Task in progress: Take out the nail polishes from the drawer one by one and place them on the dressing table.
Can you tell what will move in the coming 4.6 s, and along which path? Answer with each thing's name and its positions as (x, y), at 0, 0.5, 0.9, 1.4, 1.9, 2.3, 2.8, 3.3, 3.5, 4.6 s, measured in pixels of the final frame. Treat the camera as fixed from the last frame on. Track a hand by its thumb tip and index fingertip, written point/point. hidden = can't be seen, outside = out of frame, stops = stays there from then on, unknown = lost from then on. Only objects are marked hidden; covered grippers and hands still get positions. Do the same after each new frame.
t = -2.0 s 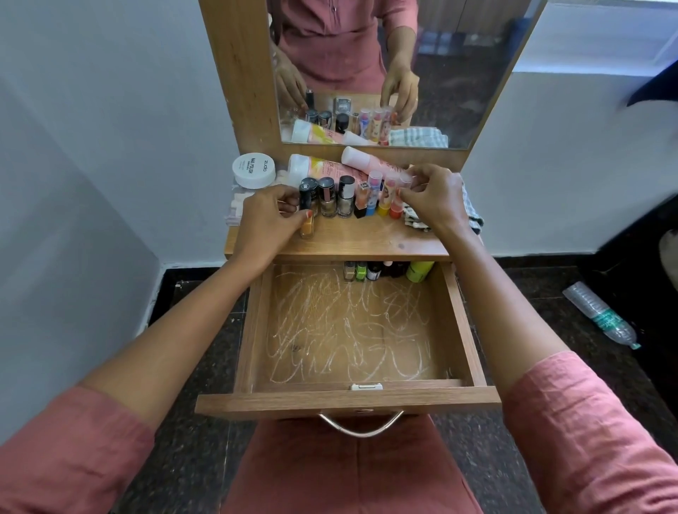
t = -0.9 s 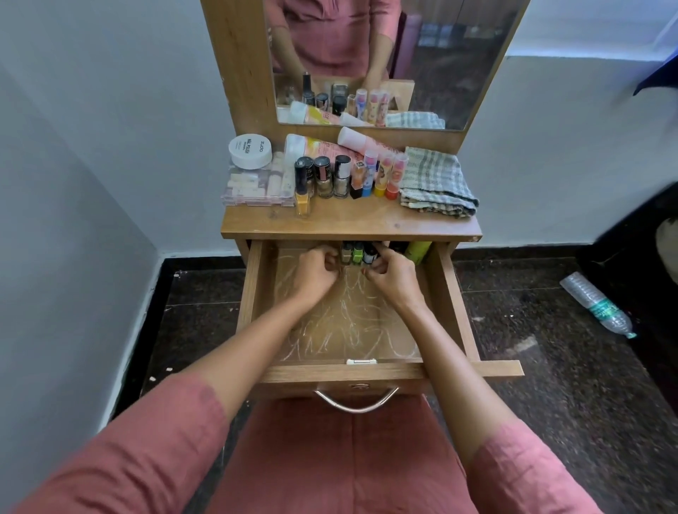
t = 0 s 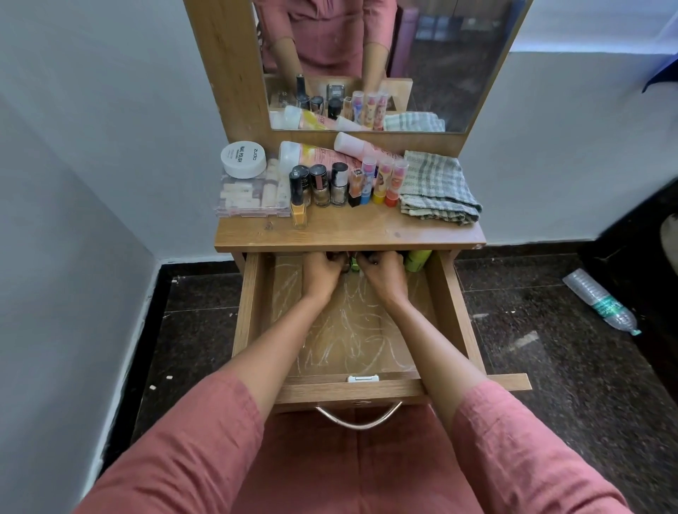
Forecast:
beige nail polish bottle: (345, 264) (343, 288) (334, 276) (318, 195) (314, 199) (310, 203) (315, 210) stops
green nail polish bottle: (355, 264) (358, 283) (358, 279) (346, 201) (331, 199) (328, 201) (330, 207) stops
left hand: (342, 254)/(337, 244) (343, 280)/(341, 262) (337, 264)/(336, 243) (325, 178)/(323, 158) (320, 181)/(317, 164) (316, 185)/(313, 169) (310, 171)/(309, 158) (358, 288)/(365, 284) (362, 292)/(368, 286) (374, 258)/(372, 252)
right hand: (356, 254)/(364, 265) (359, 273)/(362, 261) (360, 268)/(362, 252) (348, 186)/(348, 178) (335, 183)/(335, 170) (330, 184)/(332, 173) (356, 193)/(360, 185) (397, 270)/(391, 268) (398, 273)/(393, 263) (383, 256)/(386, 263)

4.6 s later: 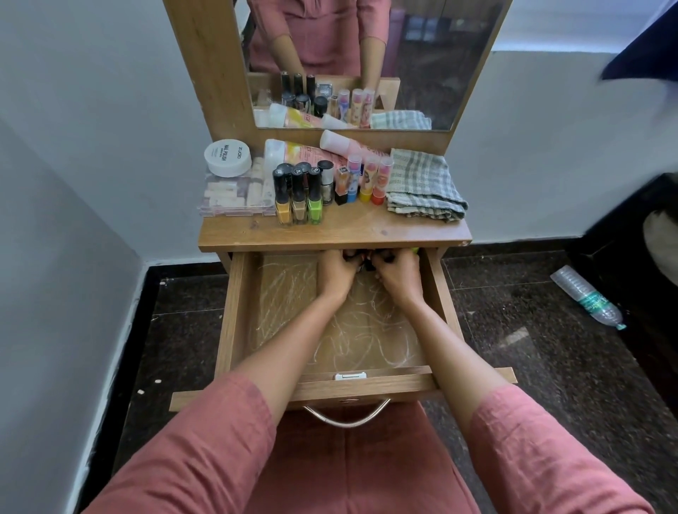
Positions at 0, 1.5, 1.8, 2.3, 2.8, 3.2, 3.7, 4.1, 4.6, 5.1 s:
black nail polish bottle with white label: (354, 258) (331, 190) (331, 196) stops
dark nail polish bottle with pale pink cap: (370, 261) (353, 190) (349, 196) stops
left hand: (362, 257)/(359, 251) (347, 168)/(345, 155) (344, 168)/(341, 154) (338, 171)/(341, 166) (347, 186)/(350, 180) (369, 291)/(373, 287) (375, 268)/(376, 262) (390, 258)/(382, 253) (389, 256)/(384, 254) (386, 269)/(386, 261)
right hand: (370, 254)/(374, 261) (355, 173)/(355, 170) (349, 180)/(350, 180) (351, 181)/(354, 174) (384, 205)/(386, 199) (418, 269)/(419, 260) (406, 258)/(424, 252) (406, 247)/(428, 254) (405, 248)/(425, 256) (401, 255)/(420, 265)

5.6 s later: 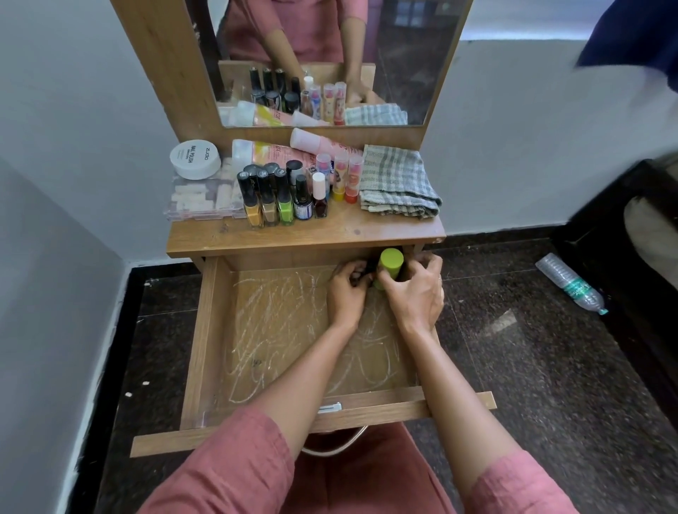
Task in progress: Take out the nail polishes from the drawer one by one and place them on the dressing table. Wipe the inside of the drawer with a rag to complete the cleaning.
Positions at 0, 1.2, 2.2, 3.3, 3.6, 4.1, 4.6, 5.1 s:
dark maroon nail polish bottle with black cap: (362, 272) (338, 186) (336, 203) stops
lime green cylindrical bottle: (389, 266) (366, 202) (361, 197) stops
checkered rag: (397, 182) (397, 182) (397, 182) (401, 168) (408, 170) (409, 168) (454, 222) (376, 330)
left hand: (365, 277)/(363, 265) (344, 181)/(342, 166) (339, 173)/(342, 170) (433, 200)/(438, 186) (418, 205)/(407, 174) (421, 206)/(411, 178) (469, 248)/(461, 227) (353, 303)/(354, 300)
right hand: (381, 268)/(399, 270) (365, 189)/(369, 175) (359, 189)/(372, 167) (437, 184)/(437, 184) (424, 184)/(430, 187) (419, 180)/(423, 186) (470, 225)/(468, 217) (401, 310)/(394, 289)

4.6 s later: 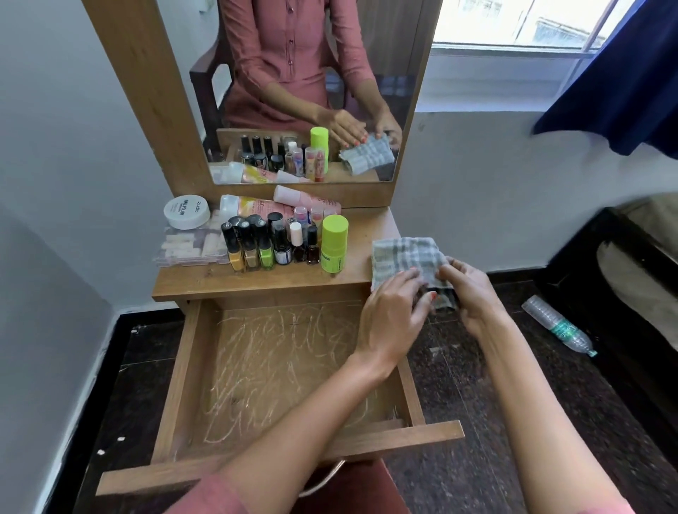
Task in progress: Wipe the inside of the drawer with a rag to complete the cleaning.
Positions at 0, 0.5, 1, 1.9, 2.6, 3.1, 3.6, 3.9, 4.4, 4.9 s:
checkered rag: (409, 265) (348, 357) (317, 358) (284, 345) (307, 330) (248, 334) (248, 377) (249, 351) (257, 336) (342, 328)
left hand: (430, 289)/(424, 270) (325, 343)/(327, 340) (295, 354)/(299, 334) (196, 351)/(198, 322) (185, 358)/(190, 320) (184, 359)/(188, 318) (187, 359)/(189, 324) stops
right hand: (434, 268)/(430, 261) (371, 349)/(364, 329) (340, 356)/(343, 335) (259, 365)/(274, 321) (277, 332)/(288, 301) (215, 342)/(220, 311) (225, 395)/(207, 370) (224, 362)/(215, 336) (230, 339)/(230, 312) (320, 327)/(323, 302)

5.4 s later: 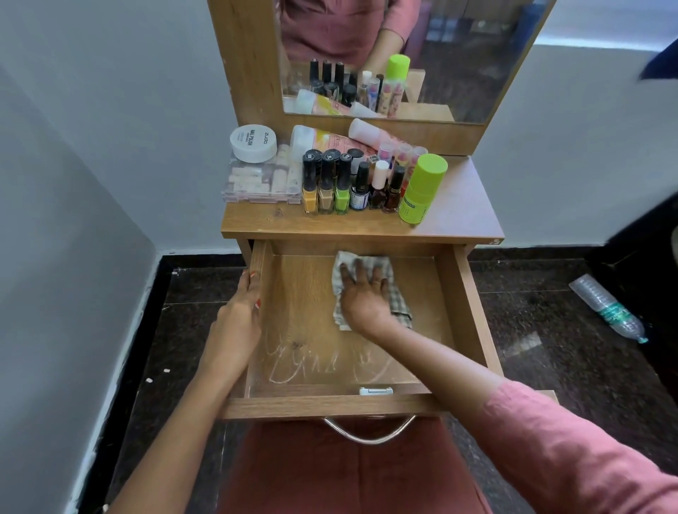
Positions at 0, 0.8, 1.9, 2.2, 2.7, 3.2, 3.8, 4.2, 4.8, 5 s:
checkered rag: (368, 288) (412, 284) (408, 287) (400, 285) (306, 290) (305, 339) (320, 345) (352, 347) (317, 351) (345, 353)
right hand: (348, 291)/(345, 260) (395, 282)/(398, 256) (405, 285)/(398, 262) (392, 283)/(382, 257) (293, 291)/(282, 272) (306, 365)/(273, 355) (327, 370)/(304, 385) (356, 364)/(330, 384) (321, 366)/(298, 382) (348, 371)/(323, 383)

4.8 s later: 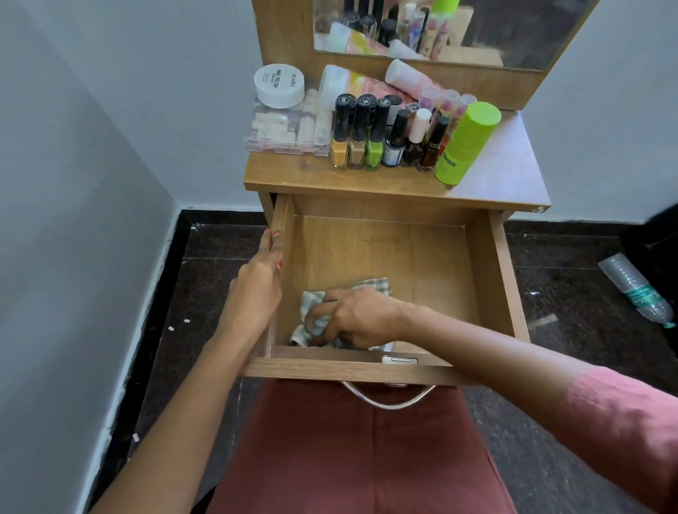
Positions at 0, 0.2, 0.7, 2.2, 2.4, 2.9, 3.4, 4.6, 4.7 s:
checkered rag: (337, 312) (365, 316) (315, 319) (379, 325) (393, 332) (448, 298) (443, 328) (442, 322) (441, 322)
right hand: (341, 327)/(317, 341) (368, 334)/(341, 344) (303, 320)/(283, 313) (384, 326)/(355, 340) (395, 331)/(370, 343) (446, 273)/(421, 267) (429, 320)/(446, 293) (436, 323)/(451, 300) (432, 324)/(451, 300)

